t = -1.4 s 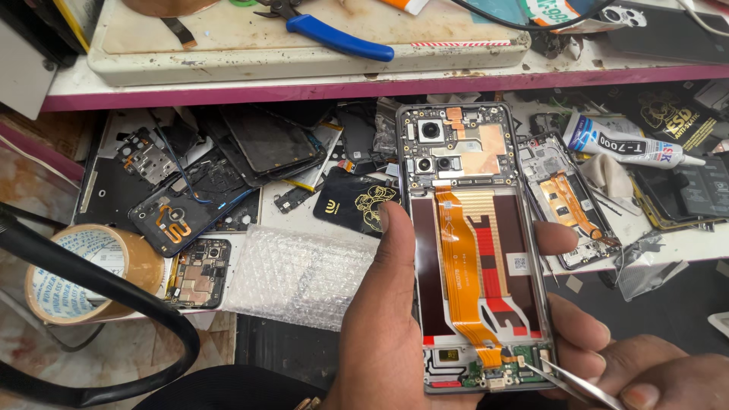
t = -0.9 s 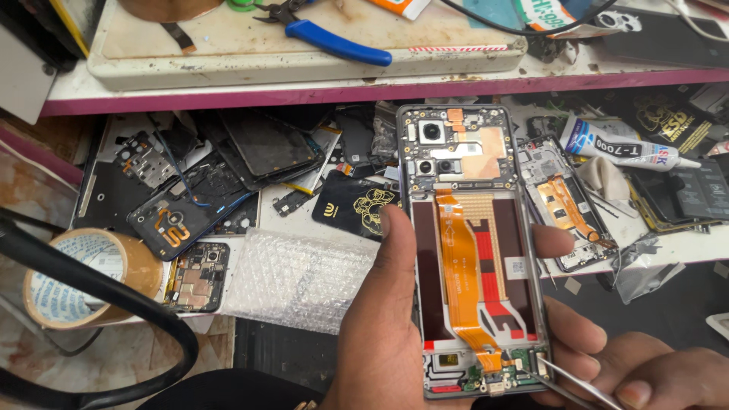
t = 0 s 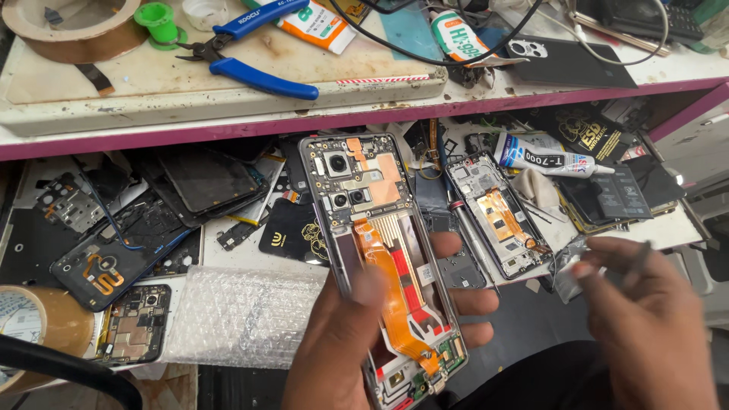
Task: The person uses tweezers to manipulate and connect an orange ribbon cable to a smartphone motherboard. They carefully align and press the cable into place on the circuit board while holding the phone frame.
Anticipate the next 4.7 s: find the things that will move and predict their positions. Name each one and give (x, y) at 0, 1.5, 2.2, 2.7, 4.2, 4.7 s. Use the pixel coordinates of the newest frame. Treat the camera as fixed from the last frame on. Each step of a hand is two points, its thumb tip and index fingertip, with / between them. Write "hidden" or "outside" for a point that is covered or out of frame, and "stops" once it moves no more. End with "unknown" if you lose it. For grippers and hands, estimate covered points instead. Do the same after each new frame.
opened smartphone with motherboard and cameras: (382, 271) (449, 290) (466, 302) (463, 316) (491, 353) (491, 348)
orange ribbon cable: (391, 298) (447, 328) (560, 305) (467, 320) (487, 376) (492, 377)
metal tweezers: (636, 269) hidden (700, 380) (587, 353) (628, 344) (591, 382)
left hand: (351, 263)/(397, 209) (450, 292)/(456, 249) (451, 302)/(465, 269) (436, 301)/(460, 272) (451, 316)/(460, 297) (445, 311)/(452, 303)
right hand: (578, 267)/(586, 247) (488, 390)/(474, 369) (626, 327)/(616, 315) (561, 346)/(545, 335) (547, 333)/(551, 274) (528, 349)/(538, 307)

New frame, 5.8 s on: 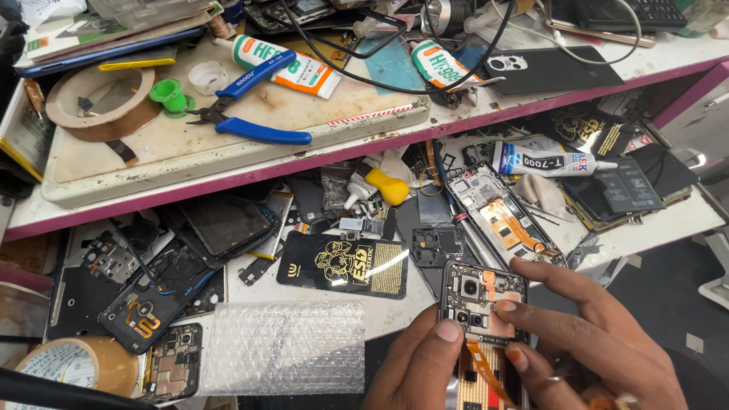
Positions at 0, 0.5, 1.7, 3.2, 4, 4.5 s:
opened smartphone with motherboard and cameras: (483, 351) (501, 361) (549, 367) (464, 342) (458, 343) (467, 345)
orange ribbon cable: (487, 374) (492, 387) hidden (464, 372) (463, 386) (493, 390)
metal tweezers: (560, 374) (608, 326) (636, 335) hidden (590, 348) (588, 349)
left hand: (443, 327)/(458, 306) (455, 333)/(495, 312) (504, 370)/(509, 353) (432, 329)/(441, 298) (435, 325)/(452, 302) (445, 332)/(460, 305)
right hand: (519, 340)/(507, 307) (536, 344)/(538, 313) (589, 350)/(584, 315) (499, 384)/(488, 352) (470, 386)/(469, 363) (501, 394)/(488, 361)

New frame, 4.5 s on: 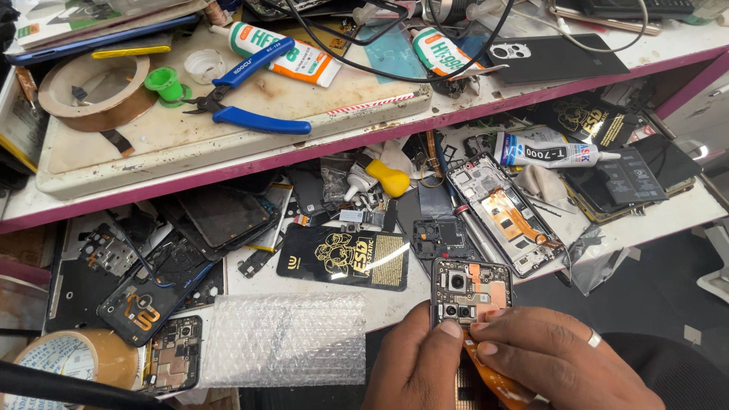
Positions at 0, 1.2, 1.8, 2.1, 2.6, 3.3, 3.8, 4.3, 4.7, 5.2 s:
opened smartphone with motherboard and cameras: (470, 336) (331, 269) (334, 261) stops
orange ribbon cable: (497, 380) (639, 316) (587, 243) (571, 249) (609, 241) (685, 284) (555, 303) (547, 316) (619, 298) (654, 321)
metal tweezers: (593, 339) hidden (597, 264) (599, 279) (603, 305) hidden hidden hidden hidden outside
empty phone frame with copper foil: (505, 215) (505, 215) (505, 215) (508, 215) (521, 212) (493, 236) (540, 284) (522, 284) (534, 273) (553, 262)
left hand: (448, 323)/(464, 296) (311, 257)/(304, 238) (305, 248)/(280, 220) (311, 253)/(293, 223) (441, 289)/(418, 243) (496, 285)/(507, 280) (555, 347)/(542, 350) (526, 337)/(521, 342) (524, 363)/(543, 332) (544, 384)/(566, 337)
right hand: (505, 384)/(492, 351) (595, 299)/(604, 287) (574, 266)/(556, 256) (559, 267)/(542, 264) (597, 269)/(575, 256) (625, 282)/(625, 281) (580, 298)/(590, 276) (547, 328)/(546, 266) (598, 312)/(604, 300) (618, 323)/(629, 310)

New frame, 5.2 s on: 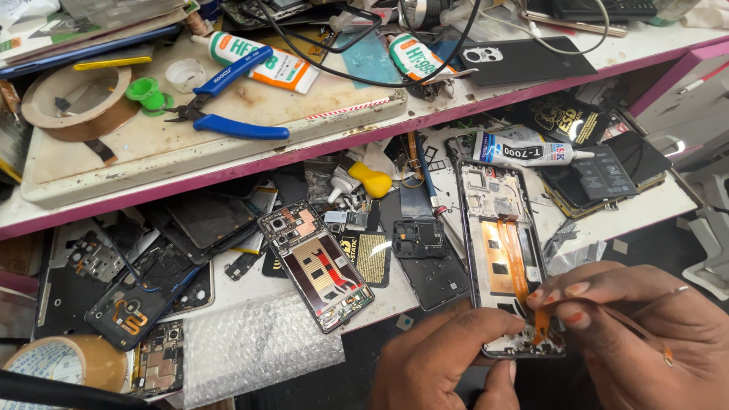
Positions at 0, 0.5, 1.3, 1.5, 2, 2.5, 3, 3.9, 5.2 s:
orange ribbon cable: (604, 310) (580, 306) (580, 302) (573, 308) (576, 300) (561, 294) (577, 308) (557, 351) (549, 238)
metal tweezers: (672, 294) (619, 292) (582, 289) (579, 292) (581, 289) (582, 284) (586, 292) (563, 308) (580, 246)
empty phone frame with copper foil: (506, 257) (505, 257) (506, 260) (506, 256) (504, 260) (500, 261) (502, 257) (494, 253) (505, 234)
left hand: (500, 372)/(519, 327) (501, 365)/(513, 323) (500, 368)/(507, 330) (495, 365)/(507, 328) (500, 362)/(506, 325) (508, 364)/(506, 325) (503, 362)/(502, 323) (495, 359)/(499, 320) (306, 282)/(259, 245)
right hand: (573, 313)/(581, 300) (548, 331)/(550, 293) (553, 324)/(552, 262) (544, 329)/(549, 265) (548, 323)/(546, 266) (542, 327)/(550, 256) (547, 324)/(553, 249) (524, 335)/(535, 240) (542, 251)/(539, 267)

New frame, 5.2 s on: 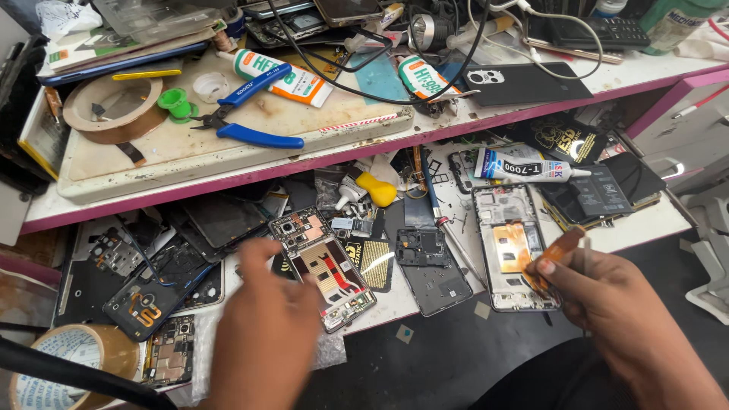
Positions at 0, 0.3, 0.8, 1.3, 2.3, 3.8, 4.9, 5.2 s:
opened smartphone with motherboard and cameras: (323, 270) (324, 271) (320, 262) (315, 245) (338, 247) (352, 259) (375, 262) (404, 268)
orange ribbon cable: (556, 253) (551, 238) (551, 238) (504, 227) (470, 217) (460, 219) (448, 221) (448, 221)
metal tweezers: (587, 262) (574, 253) (580, 246) (565, 245) (513, 208) (497, 212) hidden hidden
empty phone frame with copper foil: (513, 247) (499, 224) (504, 222) (504, 223) (462, 225) stops
left hand: (321, 282)/(279, 246) (322, 287)/(274, 261) (308, 266)/(267, 240) (295, 258)/(266, 234) (313, 263)/(290, 236) (333, 271)/(346, 255) (369, 267)/(374, 269) (401, 284)/(404, 281)
right hand: (549, 265)/(545, 282) (539, 245)/(529, 253) (540, 255)/(548, 241) (529, 247)/(534, 237) (499, 211)/(509, 203) (484, 212)/(493, 208) (527, 194)/(525, 181) (422, 290)/(414, 266)

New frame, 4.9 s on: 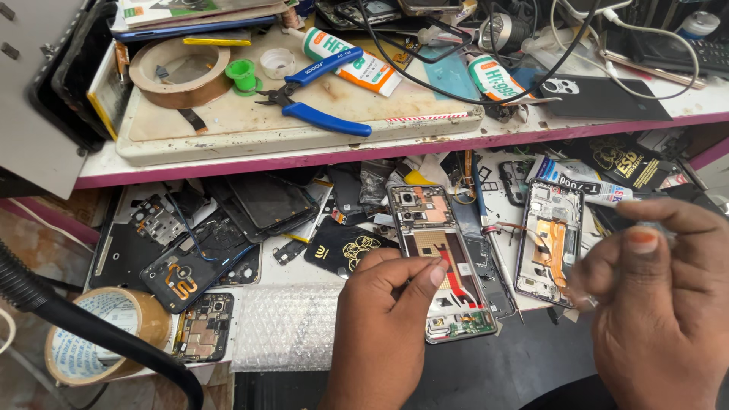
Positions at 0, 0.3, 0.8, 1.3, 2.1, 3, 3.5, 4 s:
opened smartphone with motherboard and cameras: (440, 263) (472, 273) (451, 262) (415, 255) (404, 243) (350, 226) (381, 244) (410, 233)
left hand: (441, 268)/(441, 270) (475, 291)/(474, 288) (454, 281)/(430, 238) (415, 268)/(386, 208) (422, 268)/(384, 211) (380, 255)/(338, 205) (399, 268)/(365, 208) (426, 280)/(397, 220)
right hand: (650, 217)/(642, 202) (490, 300)/(483, 273) (563, 263)/(564, 233) (517, 311)/(522, 288) (513, 311)/(519, 280) (466, 318)/(467, 311) (461, 311)/(460, 290) (478, 299)/(473, 276)

